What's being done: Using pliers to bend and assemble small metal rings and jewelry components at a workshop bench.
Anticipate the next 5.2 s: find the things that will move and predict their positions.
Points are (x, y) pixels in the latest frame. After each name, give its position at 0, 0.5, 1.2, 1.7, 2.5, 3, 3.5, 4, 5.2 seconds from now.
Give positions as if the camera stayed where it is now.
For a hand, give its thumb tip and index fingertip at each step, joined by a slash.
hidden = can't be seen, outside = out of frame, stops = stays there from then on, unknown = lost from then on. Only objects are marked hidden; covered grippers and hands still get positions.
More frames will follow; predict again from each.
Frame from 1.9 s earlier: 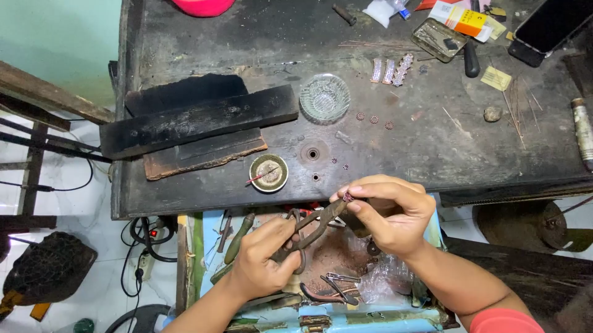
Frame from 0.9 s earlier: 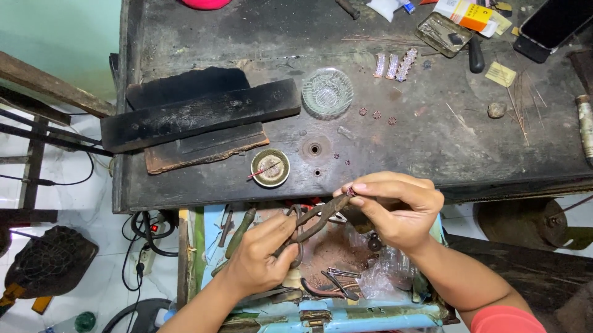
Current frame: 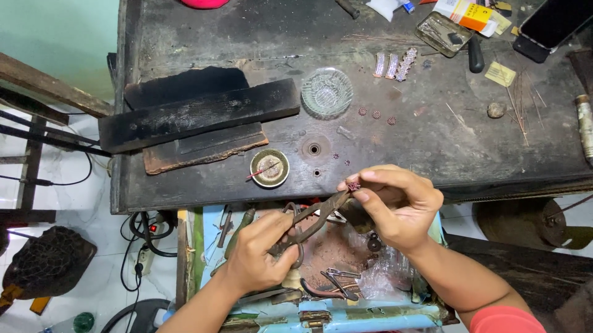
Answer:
dark iron shears: (311, 218) (308, 218) (312, 219) (306, 242) (302, 235) stops
small copper flower jewelry piece: (353, 186) (347, 190) (349, 189) (349, 190) (355, 195) (355, 194) (354, 199) (347, 203) (346, 196)
silver nail clipper: (344, 273) (344, 273) (344, 273) (344, 273) hidden hidden (313, 228) (302, 207) (296, 197)
left hand: (293, 243)/(297, 230) (291, 239)/(296, 228) (295, 242)/(303, 228) (283, 250)/(287, 237) (352, 289)/(350, 283) (354, 316)/(381, 279) (298, 252)/(324, 208) (292, 227)/(312, 179) (293, 196)/(296, 178)
right hand: (356, 190)/(363, 180) (350, 196)/(357, 191) (354, 194)/(359, 190) (347, 199)/(344, 188) (361, 201)/(362, 185) (364, 197)/(356, 189) (354, 204)/(367, 183) (345, 210)/(362, 188) (352, 200)/(349, 189)

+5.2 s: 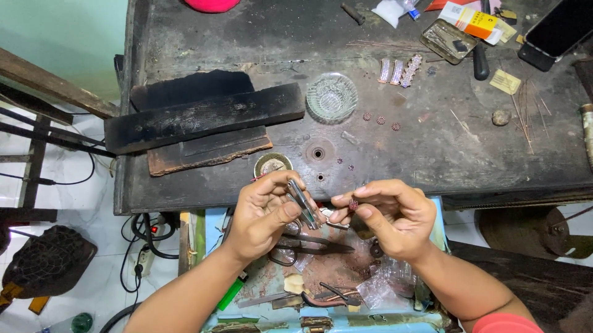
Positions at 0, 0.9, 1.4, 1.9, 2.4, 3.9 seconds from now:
small copper flower jewelry piece: (353, 204) (350, 204) (350, 204) (348, 198) (338, 200) (323, 200)
silver nail clipper: (302, 204) (329, 261) (337, 251) (310, 204) (299, 193) (296, 193)
left hand: (300, 204)/(303, 185) (317, 273)/(330, 254) (327, 267)/(347, 220) (307, 216)/(312, 173) (303, 208)/(295, 170) (305, 198)/(292, 179)
right hand: (359, 209)/(356, 197) (359, 207)/(357, 193) (359, 206)/(354, 199) (344, 203)/(346, 194) (337, 203)/(339, 196) (327, 208)/(329, 204)

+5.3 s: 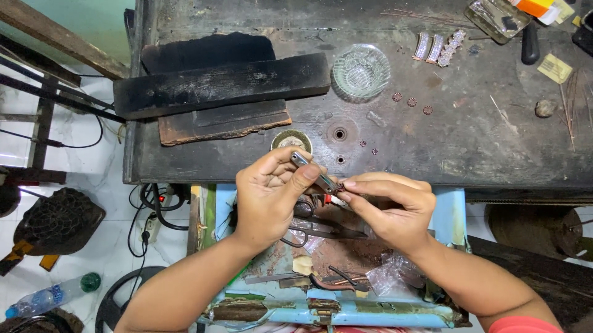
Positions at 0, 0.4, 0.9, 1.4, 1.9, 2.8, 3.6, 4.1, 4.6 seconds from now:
small copper flower jewelry piece: (342, 186) (340, 190) (341, 188) (341, 189) (341, 188) (339, 192) (346, 187) (355, 188) (349, 191)
left hand: (317, 165)/(311, 155) (316, 163)/(313, 160) (316, 168)/(312, 160) (315, 167)/(311, 158) (317, 168)/(311, 159) (315, 168)/(313, 164) (317, 179)/(312, 165) (327, 208)/(310, 151) (318, 189)/(312, 167)
right hand: (342, 193)/(347, 191) (342, 194)/(346, 192) (341, 194)/(347, 191) (342, 194)/(348, 194) (344, 193)/(348, 191) (340, 197)/(345, 197) (349, 192)/(353, 189) (355, 195)/(368, 183) (352, 196)/(357, 189)

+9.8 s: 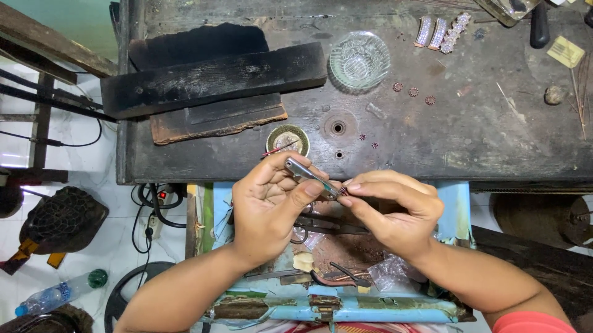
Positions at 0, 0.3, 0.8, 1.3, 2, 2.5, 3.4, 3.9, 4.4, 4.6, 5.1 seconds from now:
small copper flower jewelry piece: (344, 191) (342, 191) (342, 190) (342, 190) (341, 190) (357, 185) (345, 190) stops
right hand: (341, 196)/(354, 192) (342, 196)/(353, 192) (341, 196)/(350, 190) (341, 197)/(351, 191) (343, 195)/(350, 191) (356, 188)/(364, 181) (342, 198)/(353, 191) (341, 198)/(351, 191) (344, 196)/(354, 192) stops

